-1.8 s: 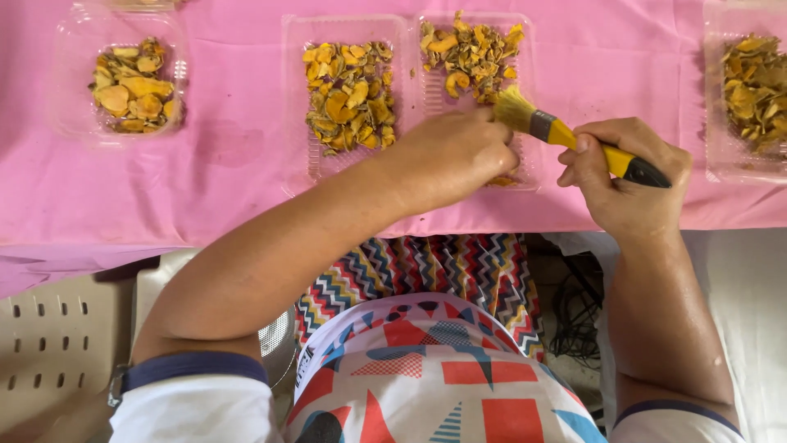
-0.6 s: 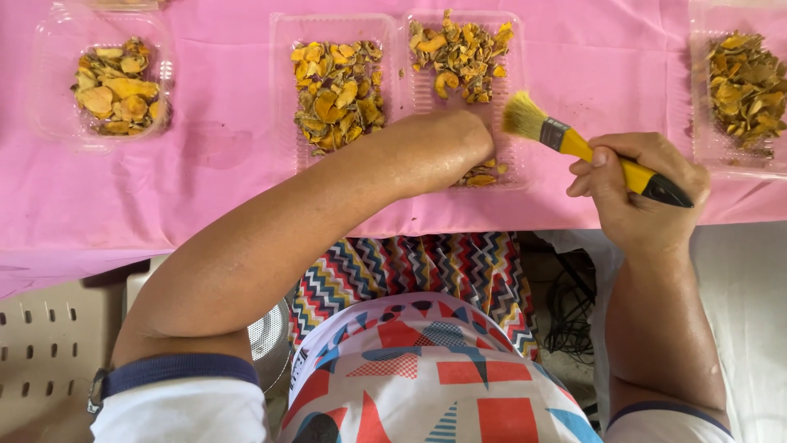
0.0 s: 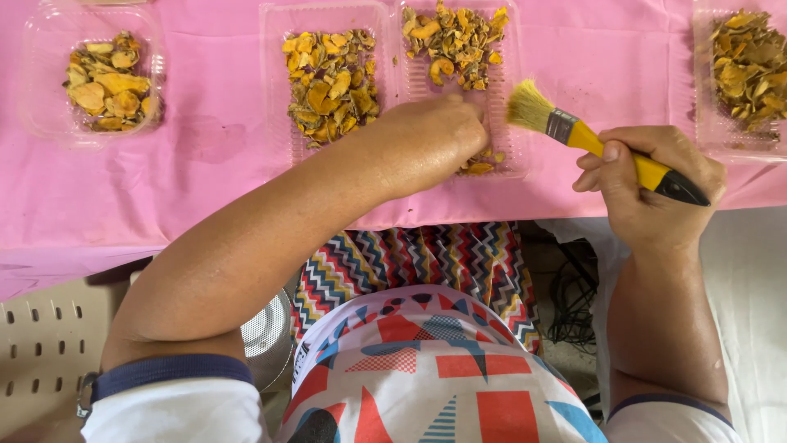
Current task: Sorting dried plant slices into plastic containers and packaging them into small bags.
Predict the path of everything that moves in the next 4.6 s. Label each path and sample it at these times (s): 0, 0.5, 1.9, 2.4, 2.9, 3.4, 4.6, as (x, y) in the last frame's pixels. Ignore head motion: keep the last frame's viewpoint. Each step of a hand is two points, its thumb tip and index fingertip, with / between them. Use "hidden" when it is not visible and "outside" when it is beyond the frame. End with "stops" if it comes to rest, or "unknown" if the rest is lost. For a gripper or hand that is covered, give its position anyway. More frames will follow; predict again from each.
yellow paintbrush with black tip: (598, 144) (600, 149) (581, 160) (615, 152) (595, 152) (608, 155) (559, 125)
pinch of dried yellow slices: hidden hidden (482, 86) (474, 99) (476, 82) (467, 7) hidden
left hand: (431, 146)/(447, 157) (453, 142)/(457, 107) (480, 96)/(484, 78) (473, 105)/(474, 86) (472, 94)/(477, 72) (461, 11)/(466, 8) (409, 178)/(425, 183)
right hand: (611, 141)/(605, 141) (610, 148)/(603, 150) (610, 159)/(597, 155) (648, 152)/(627, 145) (631, 144)/(604, 140) (634, 149)/(616, 147) (565, 118)/(559, 123)

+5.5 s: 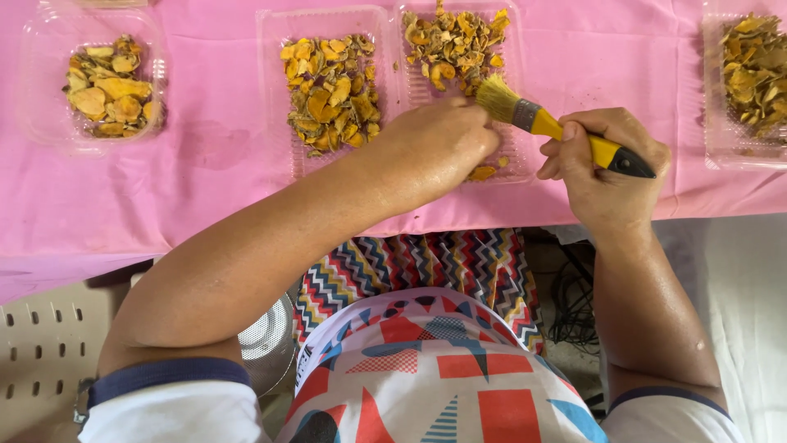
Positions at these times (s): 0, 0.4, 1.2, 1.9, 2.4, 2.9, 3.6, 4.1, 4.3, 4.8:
yellow paintbrush with black tip: (561, 130) (561, 131) (559, 131) (581, 172) (590, 168) (632, 129) (617, 148) (583, 156) (629, 130) (630, 161)
pinch of dried yellow slices: hidden hidden hidden (484, 93) (479, 84) (477, 81) (468, 86) (474, 77) (470, 73) outside
left hand: (471, 171)/(473, 169) (457, 172)/(463, 178) (447, 168)/(447, 177) (477, 111)/(485, 83) (473, 95)/(474, 69) (471, 94)/(475, 69) (460, 91)/(472, 85) (469, 94)/(474, 65) (467, 87)/(470, 62) outside
right hand: (572, 124)/(563, 129) (573, 125)/(564, 129) (571, 129)/(561, 129) (605, 172)/(594, 163) (614, 158)/(596, 159) (666, 136)/(637, 128) (643, 145)/(625, 143) (617, 150)/(599, 146) (654, 138)/(627, 139) (659, 153)/(635, 153)

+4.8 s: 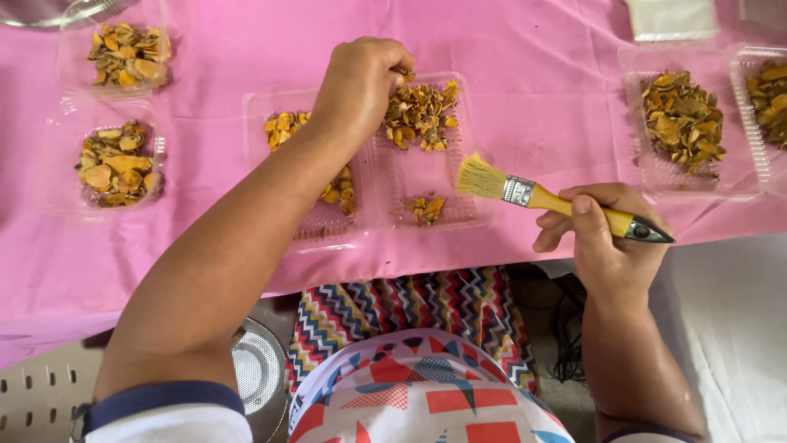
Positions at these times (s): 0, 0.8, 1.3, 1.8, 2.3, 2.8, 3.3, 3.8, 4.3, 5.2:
yellow paintbrush with black tip: (561, 206) (544, 190) (511, 178) (512, 179) (511, 182) (514, 181) (512, 183) (514, 184) (517, 187) (533, 219)
left hand: (393, 78)/(414, 71) (401, 106)/(399, 106) (414, 182)/(407, 186) (430, 203)/(418, 211) (435, 214)/(421, 231) (425, 223)/(412, 238) (395, 216)/(398, 221) (416, 212)/(404, 224) (412, 209)/(401, 215) (427, 163)/(423, 147)
right hand: (580, 199)/(565, 198) (556, 178)/(546, 182) (517, 171)/(511, 173) (517, 174)/(509, 174) (515, 174)/(507, 176) (517, 174)/(509, 176) (519, 176)/(512, 178) (520, 178)/(511, 178) (519, 177)/(510, 178) (549, 216)/(538, 210)

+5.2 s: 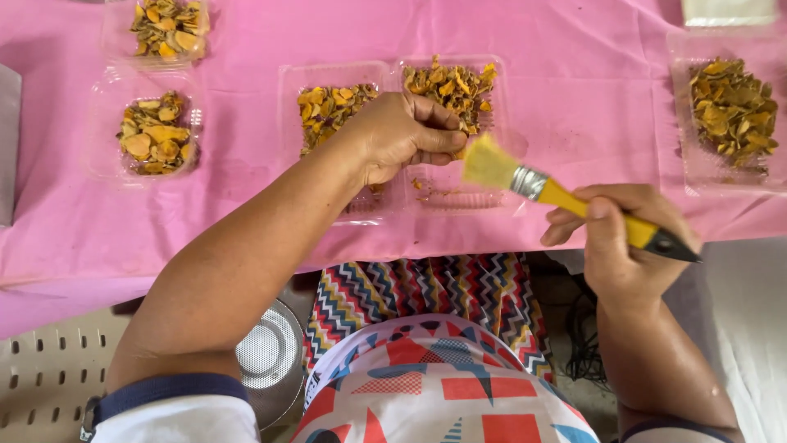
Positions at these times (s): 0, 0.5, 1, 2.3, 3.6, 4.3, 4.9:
yellow paintbrush with black tip: (573, 203) (589, 169) (560, 201) (575, 201) (576, 201) (556, 208) (363, 192)
pinch of dried yellow slices: (464, 143) (463, 152) (452, 125) hidden hidden hidden hidden
left hand: (462, 144)/(458, 128) (460, 148)/(457, 134) (449, 122)/(447, 108) (408, 96)/(419, 106) (456, 188)/(455, 194) (430, 59)/(430, 74) (253, 111)/(287, 83)
right hand: (592, 199)/(579, 194) (608, 173)/(590, 167) (570, 192)/(560, 191) (585, 193)/(577, 193) (590, 199)/(584, 191) (569, 210)/(561, 207) (389, 231)/(364, 221)

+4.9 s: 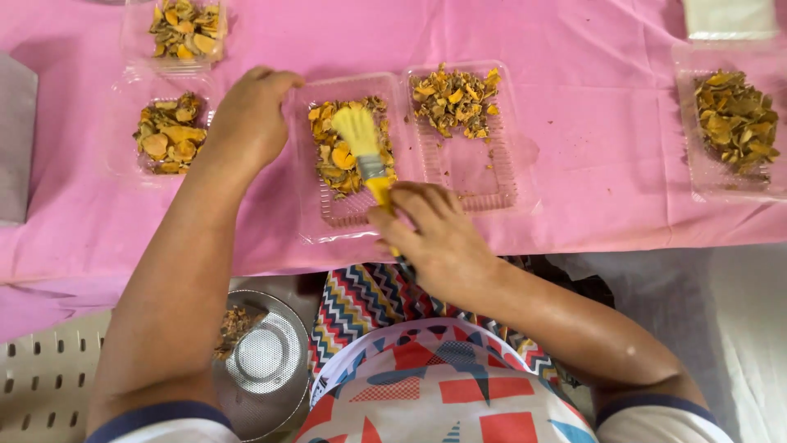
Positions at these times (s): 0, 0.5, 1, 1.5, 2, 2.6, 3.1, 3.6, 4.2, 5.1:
yellow paintbrush with black tip: (379, 187) (472, 222) (569, 120) (548, 76) (486, 58) (513, 74) (489, 81) (475, 76) (462, 97) (512, 153)
clear rectangular clamshell container of dried slices: (407, 151) (444, 180) (479, 171) (471, 159) (490, 160) (484, 144) (489, 125) (487, 122) (481, 122) (485, 101)
left hand: (269, 108)/(302, 81) (320, 185)/(332, 156) (393, 291)/(404, 277) (405, 234)/(410, 202) (424, 264)/(446, 243) (369, 214)/(389, 192) (390, 202)/(403, 185) (403, 206)/(404, 186) (403, 208)/(402, 185) (393, 184)/(395, 177)
right hand: (403, 225)/(380, 215) (480, 254)/(468, 240) (537, 176)/(554, 136) (535, 116)/(547, 90) (510, 103)/(486, 70) (513, 73)/(517, 71) (486, 87)/(483, 80) (468, 85)/(468, 85) (457, 104)/(457, 101) (523, 191)/(505, 179)

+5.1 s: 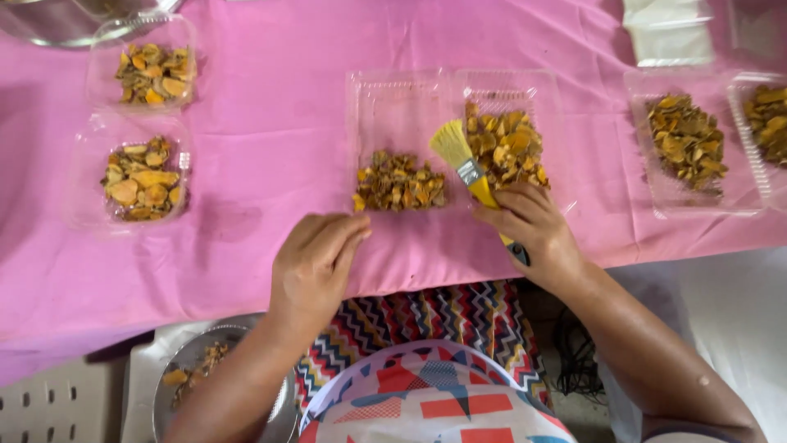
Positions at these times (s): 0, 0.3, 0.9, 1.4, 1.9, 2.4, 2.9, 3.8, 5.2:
yellow paintbrush with black tip: (481, 191) (528, 144) (497, 152) stops
small clear plastic bag: hidden hidden hidden hidden hidden (660, 22) outside (394, 78) (409, 109)
left hand: (367, 227)/(369, 220) (336, 169)/(342, 166) (347, 129)/(354, 103) (339, 126)/(310, 151) (309, 122)/(317, 96) (312, 115)/(324, 86) (383, 97)/(367, 113) (341, 53)/(342, 56) (386, 118)/(375, 102)
right hand: (494, 224)/(476, 214) (563, 179)/(520, 156) (650, 81)/(628, 68) (655, 8)/(684, 14) (630, 43)/(659, 16) (673, 32)/(678, 34) (676, 18)/(667, 32) (450, 101)/(440, 83) (436, 100)/(433, 92)

